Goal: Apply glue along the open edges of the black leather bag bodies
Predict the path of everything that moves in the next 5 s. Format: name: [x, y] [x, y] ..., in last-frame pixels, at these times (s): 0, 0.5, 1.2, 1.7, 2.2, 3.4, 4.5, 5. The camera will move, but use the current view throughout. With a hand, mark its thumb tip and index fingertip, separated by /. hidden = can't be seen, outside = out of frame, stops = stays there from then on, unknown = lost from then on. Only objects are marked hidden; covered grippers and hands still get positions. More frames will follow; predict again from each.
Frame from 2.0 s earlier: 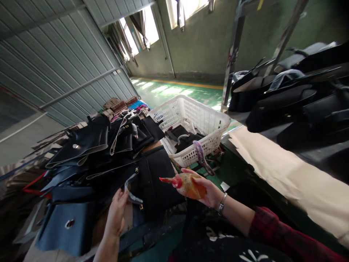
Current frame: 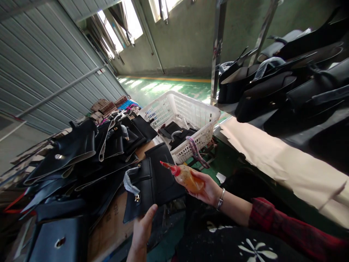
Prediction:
black leather bag body with wrapped handle: [152, 182] [154, 175] [152, 184] [152, 185] [153, 187] [154, 185] [155, 181] [155, 180]
glue bottle with red nozzle: [187, 178] [185, 181] [210, 161] [207, 159] [207, 161] [208, 166] [214, 176] [212, 190]
left hand: [154, 205]/[149, 199] [147, 195]/[141, 194] [141, 197]/[138, 197] unknown
right hand: [189, 171]/[181, 169] [191, 174]/[178, 172] [215, 161]/[212, 155] [211, 159]/[209, 154] [210, 161]/[209, 156] [210, 166]/[210, 162] [220, 178]/[216, 170] [217, 193]/[214, 184]

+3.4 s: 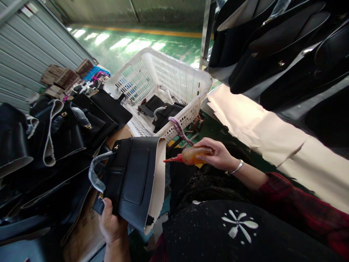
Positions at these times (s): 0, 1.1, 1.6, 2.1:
glue bottle with red nozzle: [193, 156] [200, 170] [196, 186] [199, 188]
left hand: [106, 196]/[109, 195] [109, 195]/[114, 193] [107, 194]/[112, 187] unknown
right hand: [195, 156]/[195, 150] [206, 172]/[202, 164] [202, 189]/[198, 179] [203, 188]/[200, 178]

